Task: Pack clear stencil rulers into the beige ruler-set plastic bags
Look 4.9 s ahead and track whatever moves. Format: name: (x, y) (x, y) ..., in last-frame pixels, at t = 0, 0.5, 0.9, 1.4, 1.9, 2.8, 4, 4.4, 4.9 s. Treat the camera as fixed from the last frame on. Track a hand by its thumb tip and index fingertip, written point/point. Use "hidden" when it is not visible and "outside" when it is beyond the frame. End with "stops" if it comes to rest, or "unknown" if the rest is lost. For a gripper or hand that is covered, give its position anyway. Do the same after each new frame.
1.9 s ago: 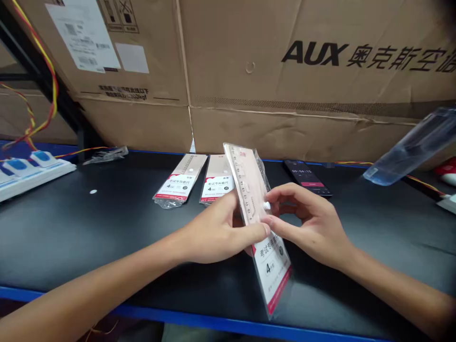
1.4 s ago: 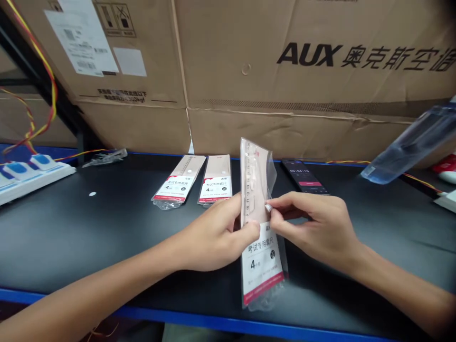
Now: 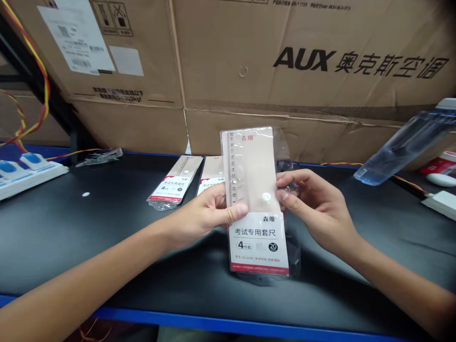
beige ruler-set bag with red stripe: (254, 201) (268, 235) (267, 237) (239, 200) (201, 177) (208, 183) (207, 180) stops
clear stencil ruler: (239, 192) (257, 221) (260, 222) (284, 198) (280, 197) (272, 198) (281, 206) (254, 177) (249, 179)
left hand: (253, 209)/(265, 200) (271, 244)/(277, 229) (270, 241)/(276, 228) (239, 207)/(241, 201) (211, 171)/(204, 166) (212, 184)/(206, 169) (219, 192)/(222, 179) (217, 194)/(221, 181) (216, 195)/(219, 182)
right hand: (281, 195)/(281, 189) (260, 217)/(267, 207) (262, 215)/(265, 218) (279, 184)/(286, 188) (271, 191)/(271, 177) (273, 223)/(265, 193) (306, 244)/(291, 219) (265, 191)/(255, 186) (253, 203)/(249, 197)

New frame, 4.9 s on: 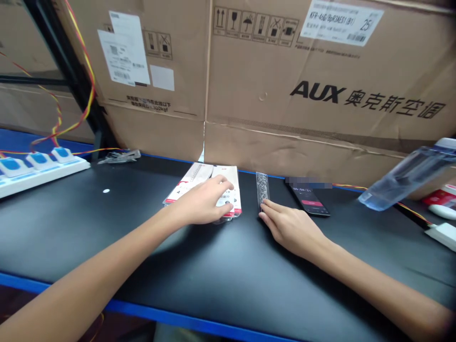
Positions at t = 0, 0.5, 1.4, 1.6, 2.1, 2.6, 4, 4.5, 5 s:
beige ruler-set bag with red stripe: (189, 182) (189, 182) (189, 182) (189, 182) (189, 182) (189, 182) (192, 191) (190, 189) (186, 192)
left hand: (232, 204)/(234, 191) (229, 198)/(231, 188) (289, 239)/(280, 241) (289, 241)/(283, 242) (293, 250)/(286, 244) (293, 259)/(283, 244) (207, 189)/(201, 183) (203, 188)/(197, 179) (200, 191)/(192, 188)
right hand: (265, 215)/(260, 209) (269, 215)/(259, 212) (274, 224)/(280, 257) (280, 228)/(280, 260) (281, 231)/(287, 260) (279, 233)/(287, 261) (261, 250)/(285, 271) (258, 254)/(285, 268) (255, 259)/(283, 272)

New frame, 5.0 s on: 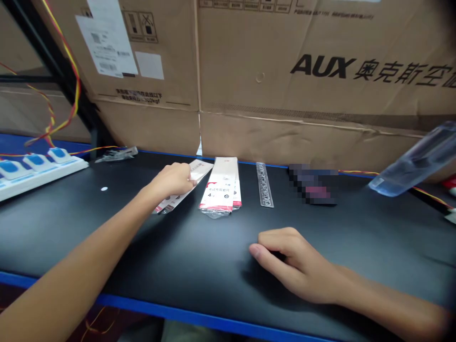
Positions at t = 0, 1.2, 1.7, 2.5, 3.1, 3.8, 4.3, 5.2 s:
beige ruler-set bag with red stripe: (182, 186) (180, 190) (180, 192) (244, 243) (257, 227) (260, 248) (265, 249) (251, 246)
clear stencil ruler: hidden hidden hidden (241, 236) (248, 212) (258, 226) (262, 227) (250, 221)
left hand: (197, 185)/(189, 182) (193, 189)/(189, 187) (191, 190)/(190, 189) (264, 208)/(256, 214) (255, 198)/(245, 179) (267, 232)/(280, 230) (272, 238)/(290, 224) (259, 229)/(259, 226)
right hand: (254, 253)/(284, 265) (250, 254)/(281, 266) (250, 257)/(282, 268) (256, 243)/(254, 207) (268, 225)/(256, 189) (265, 234)/(247, 219) (274, 242)/(251, 220) (267, 243)/(263, 239)

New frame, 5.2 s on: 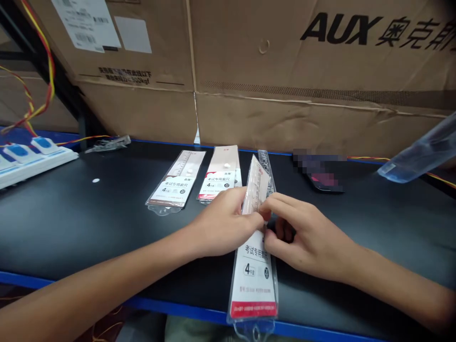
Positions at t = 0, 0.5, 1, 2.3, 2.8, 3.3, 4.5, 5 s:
beige ruler-set bag with red stripe: (255, 239) (258, 251) (252, 240) (271, 223) (247, 187) (237, 179) (233, 175) (235, 179)
clear stencil ruler: (252, 211) (261, 216) (250, 206) (272, 203) (299, 179) (275, 181) (270, 171) (270, 171)
left hand: (263, 220)/(262, 216) (268, 236)/(280, 235) (268, 219)/(268, 211) (275, 189)/(286, 205) (253, 187)/(250, 170) (242, 180)/(244, 165) (240, 176)/(242, 158) (238, 183)/(242, 168)
right hand: (271, 234)/(267, 230) (281, 242)/(288, 240) (289, 230)/(299, 232) (269, 214)/(287, 190) (295, 168)/(302, 162) (273, 177)/(270, 167) (278, 196)/(263, 182) (278, 196)/(264, 178)

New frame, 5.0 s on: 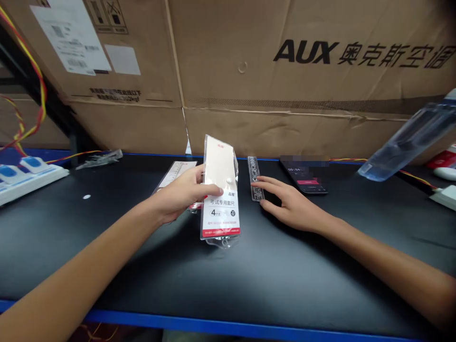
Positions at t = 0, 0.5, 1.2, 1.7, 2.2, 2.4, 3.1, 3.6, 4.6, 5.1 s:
beige ruler-set bag with red stripe: (221, 189) (207, 173) (210, 164) stops
beige ruler-set bag with brown stripe: (175, 175) (175, 175) (168, 191) (164, 194) (161, 197) (216, 248) (220, 265) (221, 266) (219, 217) (217, 224)
clear stencil ruler: hidden hidden hidden hidden (159, 186) (222, 217) (232, 233) (230, 236) (215, 194) (213, 197)
left hand: (224, 193)/(228, 178) (212, 169)/(207, 160) (190, 177)/(178, 171) (186, 182)/(167, 167) (192, 172)/(194, 169) (248, 202)/(252, 198) (250, 228)/(256, 223) (251, 229)/(257, 222) (226, 179)/(236, 172) (221, 177)/(235, 176)
right hand: (264, 202)/(251, 185) (256, 218)/(240, 199) (257, 220)/(242, 207) (257, 220)/(245, 214) (260, 220)/(243, 204) (258, 246)/(234, 237) (255, 262)/(262, 264) (254, 251)/(263, 266) (266, 232)/(252, 210) (267, 224)/(252, 208)

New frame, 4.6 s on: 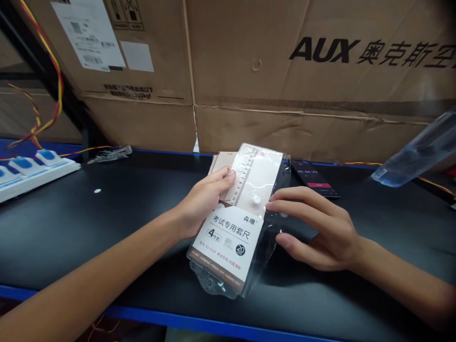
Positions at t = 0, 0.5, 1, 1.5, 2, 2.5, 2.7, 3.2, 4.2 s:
beige ruler-set bag with brown stripe: (239, 217) (236, 224) (234, 225) (233, 223) (239, 225) (248, 228) (240, 212) (213, 182) (225, 178)
clear stencil ruler: (232, 193) (230, 196) (229, 195) (228, 193) (236, 200) (255, 200) (265, 197) (264, 191) (290, 223)
left hand: (240, 178)/(248, 172) (234, 176)/(247, 176) (234, 177)/(255, 184) (234, 177)/(252, 184) (245, 169)/(257, 179) (269, 228)/(263, 192) (259, 212)/(255, 179) (227, 177)/(221, 168) (236, 182)/(231, 175)
right hand: (280, 234)/(269, 211) (281, 226)/(269, 209) (280, 226)/(264, 205) (282, 224)/(264, 208) (279, 230)/(254, 200) (276, 219)/(258, 199) (282, 211)/(266, 194) (292, 184)/(285, 182) (288, 193)/(287, 196)

